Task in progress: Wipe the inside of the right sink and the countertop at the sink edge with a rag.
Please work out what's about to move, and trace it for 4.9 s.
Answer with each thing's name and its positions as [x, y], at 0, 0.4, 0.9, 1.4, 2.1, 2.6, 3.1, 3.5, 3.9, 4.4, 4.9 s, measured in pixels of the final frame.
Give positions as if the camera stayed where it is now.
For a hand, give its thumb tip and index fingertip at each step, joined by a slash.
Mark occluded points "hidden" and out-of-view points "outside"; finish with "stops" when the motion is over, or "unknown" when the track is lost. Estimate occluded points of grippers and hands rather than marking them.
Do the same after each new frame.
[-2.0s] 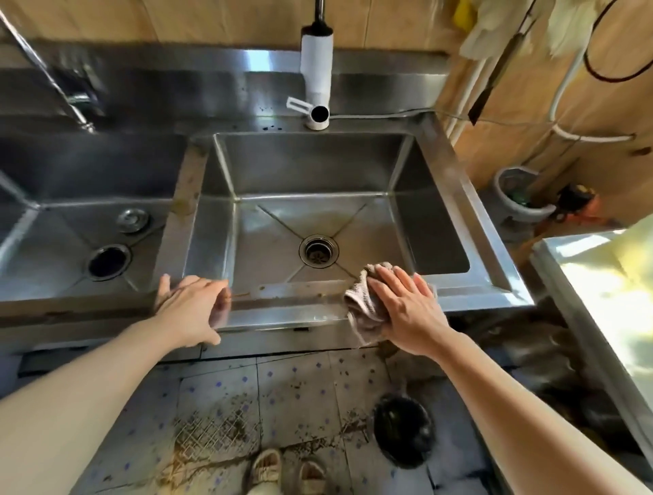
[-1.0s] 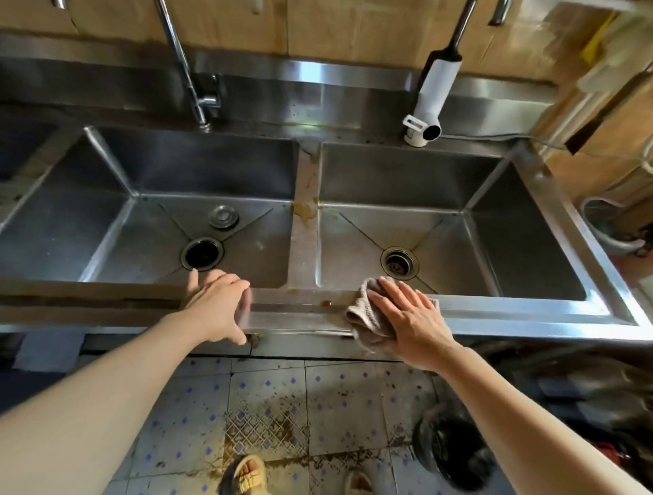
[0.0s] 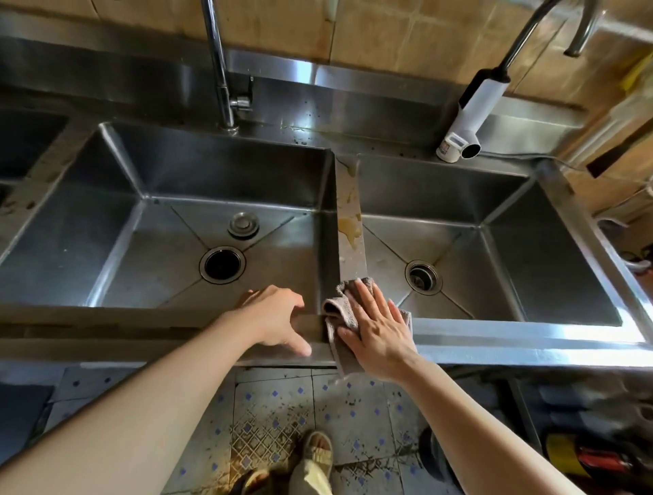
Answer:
gray-brown rag: [355, 322] [345, 235] [338, 186] [340, 205] [333, 150] [393, 151] [417, 154] [419, 150] [360, 148] [404, 147] [372, 144]
left hand: [312, 353]/[304, 305] [328, 267]/[309, 238] [350, 246]/[312, 220] [351, 246]/[315, 209] [349, 177]/[339, 155] [357, 170]/[360, 151] [359, 169]/[359, 152] [352, 163]/[357, 147] [348, 167]/[355, 146] [351, 167]/[338, 148] [281, 147]/[273, 126]
right hand: [342, 326]/[346, 281] [335, 235]/[344, 207] [331, 182]/[339, 160] [338, 215]/[335, 201] [331, 147]/[332, 134] [394, 150]/[397, 138] [421, 170]/[423, 153] [416, 150]/[425, 140] [358, 149]/[357, 138] [395, 147]/[401, 141] [367, 147]/[376, 138]

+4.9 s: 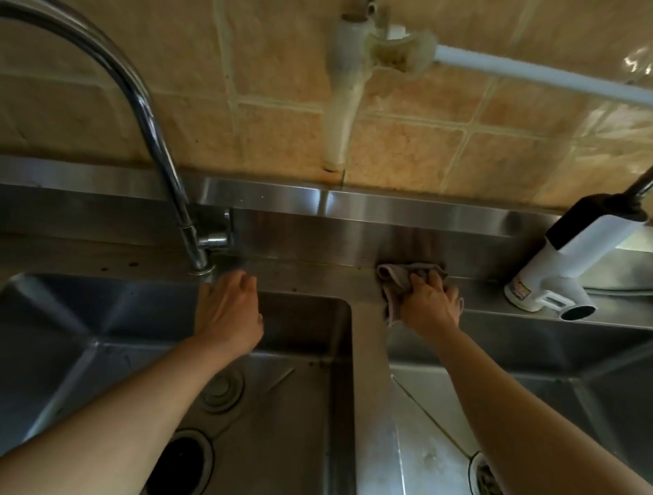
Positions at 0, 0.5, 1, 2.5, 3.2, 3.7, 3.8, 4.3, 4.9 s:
gray-brown rag: [406, 286] [260, 271] [238, 273] [363, 285] [385, 290] [478, 259] [453, 256] [498, 246] [495, 225]
left hand: [266, 308]/[257, 272] [199, 312]/[204, 270] [176, 317]/[187, 278] [253, 303]/[267, 268] [262, 300]/[273, 279] [278, 286]/[299, 270] [279, 282]/[300, 262] [287, 283]/[301, 274] [283, 282]/[300, 271]
right hand: [400, 292]/[411, 274] [250, 294]/[251, 260] [242, 280]/[244, 256] [362, 292]/[372, 271] [381, 293]/[389, 282] [469, 261]/[478, 258] [439, 257]/[451, 258] [478, 251]/[521, 244] [478, 240]/[508, 215]

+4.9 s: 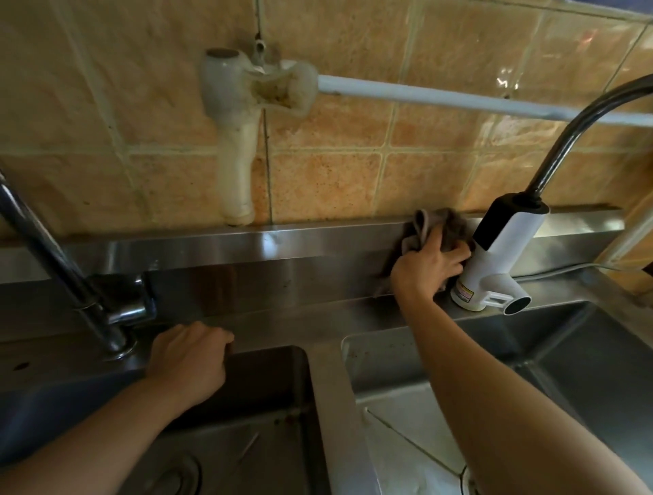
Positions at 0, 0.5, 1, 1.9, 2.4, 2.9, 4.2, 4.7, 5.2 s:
gray-brown rag: [428, 237] [233, 260] [251, 259] [186, 318] [288, 306] [421, 294] [426, 380] [420, 418] [349, 382]
left hand: [224, 343]/[243, 325] [156, 378]/[181, 369] [145, 375]/[183, 346] [104, 400]/[124, 396] [198, 364]/[221, 337] [247, 347]/[252, 341] [333, 384]/[329, 333] [352, 421]/[338, 370] [367, 431]/[341, 380]
right hand: [417, 254]/[438, 224] [224, 280]/[221, 247] [241, 289]/[252, 252] [205, 308]/[212, 294] [286, 315]/[299, 296] [413, 298]/[419, 287] [438, 390]/[422, 368] [426, 423]/[410, 408] [352, 380]/[330, 371]

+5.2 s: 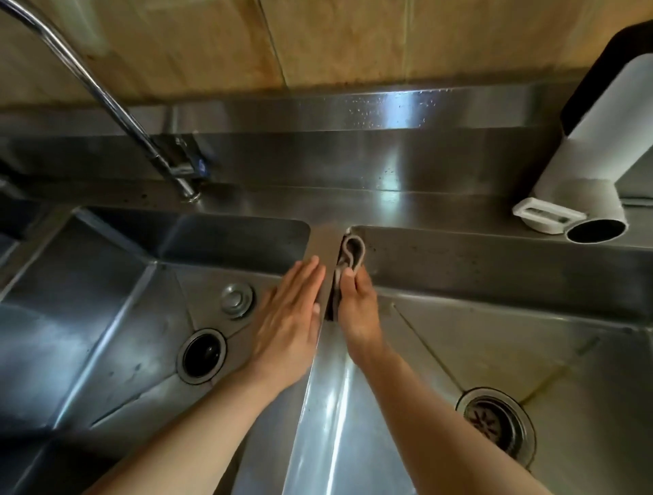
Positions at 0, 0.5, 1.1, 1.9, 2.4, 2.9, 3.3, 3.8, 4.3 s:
gray-brown rag: [348, 267] [353, 301] [348, 323] [328, 363] [338, 368] [322, 398] [335, 409] [315, 455] [329, 446]
left hand: [317, 301]/[318, 257] [313, 300]/[318, 260] [302, 332]/[305, 292] [302, 333]/[307, 290] [300, 330]/[304, 290] [281, 423]/[288, 370] [277, 422]/[288, 368] [268, 464]/[280, 404] [266, 465]/[279, 405]
right hand: [344, 264]/[339, 255] [347, 296]/[344, 291] [341, 324]/[340, 313] [336, 368]/[318, 372] [342, 363]/[343, 349] [324, 401]/[318, 390] [333, 407]/[332, 393] [327, 462]/[322, 461] [332, 449]/[333, 434]

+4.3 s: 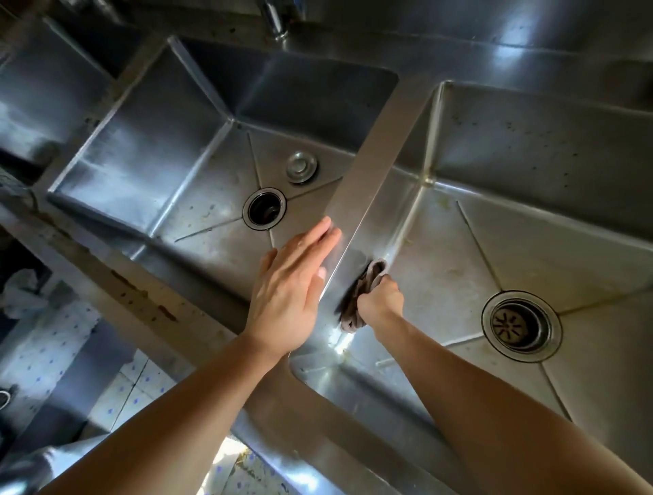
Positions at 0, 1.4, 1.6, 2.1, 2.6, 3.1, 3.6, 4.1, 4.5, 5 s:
gray-brown rag: [363, 294] [343, 347] [347, 356] [385, 291] [437, 191] [402, 239] [358, 336] [379, 365] [344, 378] [359, 386]
left hand: [317, 266]/[335, 229] [304, 292]/[322, 254] [303, 295]/[322, 255] [321, 257]/[335, 226] [351, 210]/[364, 186] [348, 210]/[361, 182] [349, 211]/[362, 186] [299, 301]/[314, 265] [293, 326]/[310, 276] [295, 321]/[311, 279]
right hand: [366, 297]/[369, 287] [339, 342]/[345, 332] [350, 344]/[361, 334] [390, 287]/[385, 283] [446, 196]/[452, 183] [403, 251]/[396, 236] [380, 356]/[359, 339] [393, 360]/[384, 363] [353, 379]/[328, 378] [370, 381]/[354, 390]

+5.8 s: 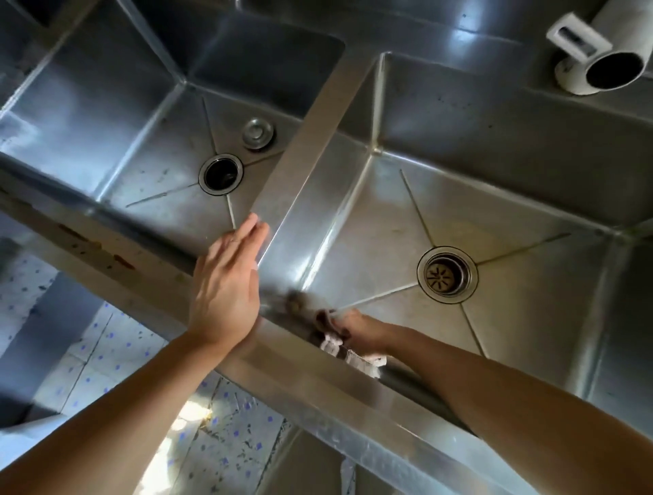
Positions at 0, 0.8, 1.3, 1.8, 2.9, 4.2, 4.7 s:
gray-brown rag: [345, 342] [398, 371] [459, 404] [474, 412] [614, 494] outside outside
left hand: [250, 261]/[263, 226] [350, 312]/[350, 309] [408, 342]/[393, 352] [408, 336]/[393, 338] [457, 368]/[437, 370] [501, 384]/[493, 392] [596, 364]/[587, 365]
right hand: [351, 335]/[340, 337] [411, 370]/[398, 372] [470, 416]/[448, 414] [485, 408]/[477, 417] outside outside outside

